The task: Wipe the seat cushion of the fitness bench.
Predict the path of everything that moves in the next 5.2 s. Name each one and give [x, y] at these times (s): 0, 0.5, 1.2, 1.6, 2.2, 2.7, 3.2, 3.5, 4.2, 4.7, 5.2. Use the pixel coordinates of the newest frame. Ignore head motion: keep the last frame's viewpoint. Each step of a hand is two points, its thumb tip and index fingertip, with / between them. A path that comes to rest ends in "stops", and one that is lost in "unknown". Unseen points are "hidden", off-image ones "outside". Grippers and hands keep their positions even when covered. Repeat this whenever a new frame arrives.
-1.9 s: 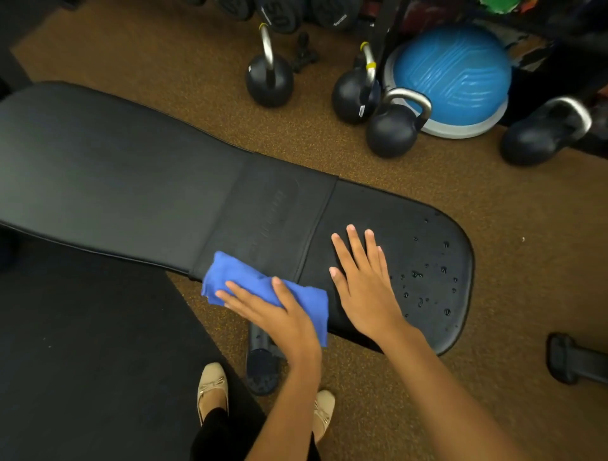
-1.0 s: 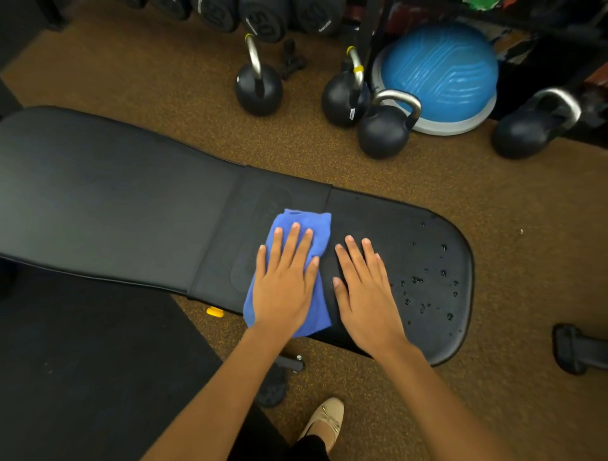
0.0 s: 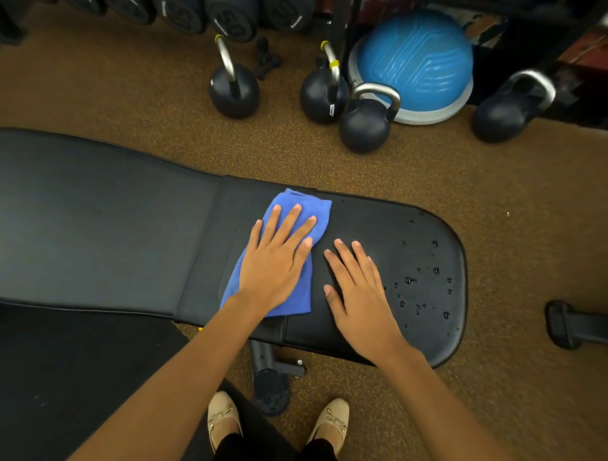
blue towel: [279, 255] [280, 257] [283, 246] [287, 243] [316, 237] [346, 255] [370, 253] [341, 249] [364, 234] [390, 244] [410, 254]
left hand: [307, 239]/[308, 218] [311, 242]/[313, 222] [313, 231]/[313, 207] [317, 227]/[317, 203] [353, 219]/[351, 201] [367, 222]/[371, 209] [307, 229]/[302, 206] stops
right hand: [328, 283]/[327, 247] [327, 282]/[335, 239] [329, 283]/[337, 240] [329, 283]/[339, 240] [330, 282]/[343, 238] [373, 243]/[370, 205] [364, 227]/[373, 204] [323, 224]/[323, 203] [356, 182]/[366, 192] [388, 192]/[397, 196] [410, 209]/[422, 207]

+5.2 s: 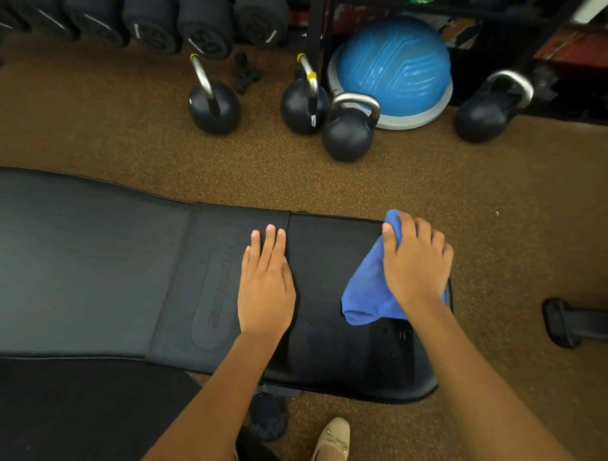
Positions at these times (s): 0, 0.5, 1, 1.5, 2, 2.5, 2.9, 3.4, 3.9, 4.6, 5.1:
blue towel: [392, 274] [397, 283] [387, 287] [378, 278] [401, 276] [405, 288] [408, 351] [416, 345] [408, 346] [364, 375] [320, 364]
left hand: [281, 258]/[277, 230] [282, 258]/[277, 230] [282, 258]/[277, 231] [281, 258]/[276, 231] [294, 263]/[298, 235] [294, 262]/[298, 235] [294, 263]/[296, 236] [295, 263]/[297, 236] [293, 263]/[296, 236] [292, 262]/[296, 236] [283, 265]/[293, 243]
right hand: [389, 227]/[402, 223] [396, 241]/[412, 229] [374, 251]/[383, 225] [369, 242]/[375, 220] [405, 225]/[408, 217] [419, 239]/[428, 223] [441, 306]/[463, 292] [455, 297]/[446, 286] [454, 307]/[466, 295] [418, 378]/[456, 395] [313, 348]/[352, 335]

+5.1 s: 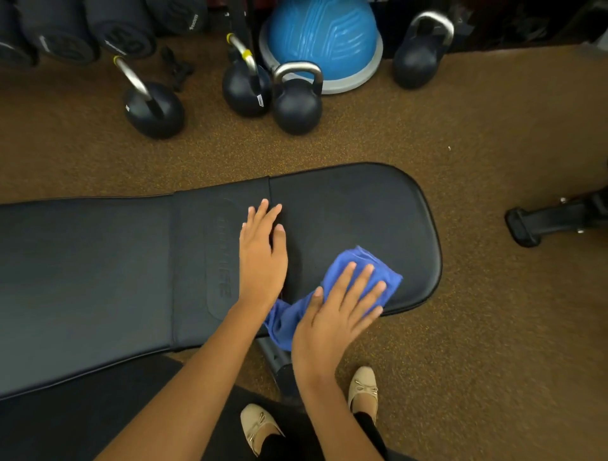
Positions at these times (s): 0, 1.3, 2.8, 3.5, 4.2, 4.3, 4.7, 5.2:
blue towel: [334, 298] [332, 266] [361, 222] [391, 262] [272, 290] [259, 299] [272, 276] [276, 245]
left hand: [276, 223]/[279, 202] [345, 248]/[331, 218] [377, 205]/[378, 182] [413, 249]/[407, 219] [258, 273]/[246, 240] [251, 282]/[235, 256] [284, 251]/[276, 225] [288, 220]/[280, 197]
right hand: [325, 287]/[355, 266] [377, 253]/[383, 221] [410, 268]/[409, 220] [433, 245]/[427, 211] [353, 259]/[350, 230] stops

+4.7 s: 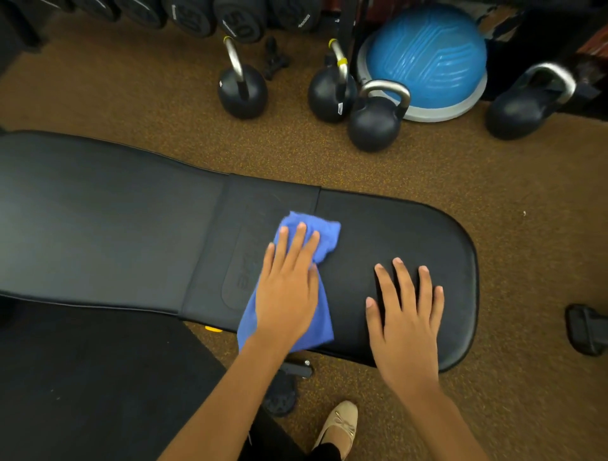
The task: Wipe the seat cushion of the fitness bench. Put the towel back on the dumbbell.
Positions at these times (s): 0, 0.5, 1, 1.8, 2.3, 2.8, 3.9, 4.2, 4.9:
blue towel: [290, 283] [304, 255] [332, 247] [333, 324] [326, 325] [254, 318] outside outside outside
left hand: [309, 264]/[311, 235] [324, 235]/[324, 210] [349, 225]/[341, 203] [291, 333]/[259, 307] [308, 326]/[276, 336] [212, 320]/[219, 310] outside outside outside
right hand: [374, 298]/[383, 268] [374, 298]/[383, 267] [381, 298]/[387, 264] [346, 270]/[370, 238] [337, 270]/[341, 268] [269, 258]/[271, 261] outside outside outside

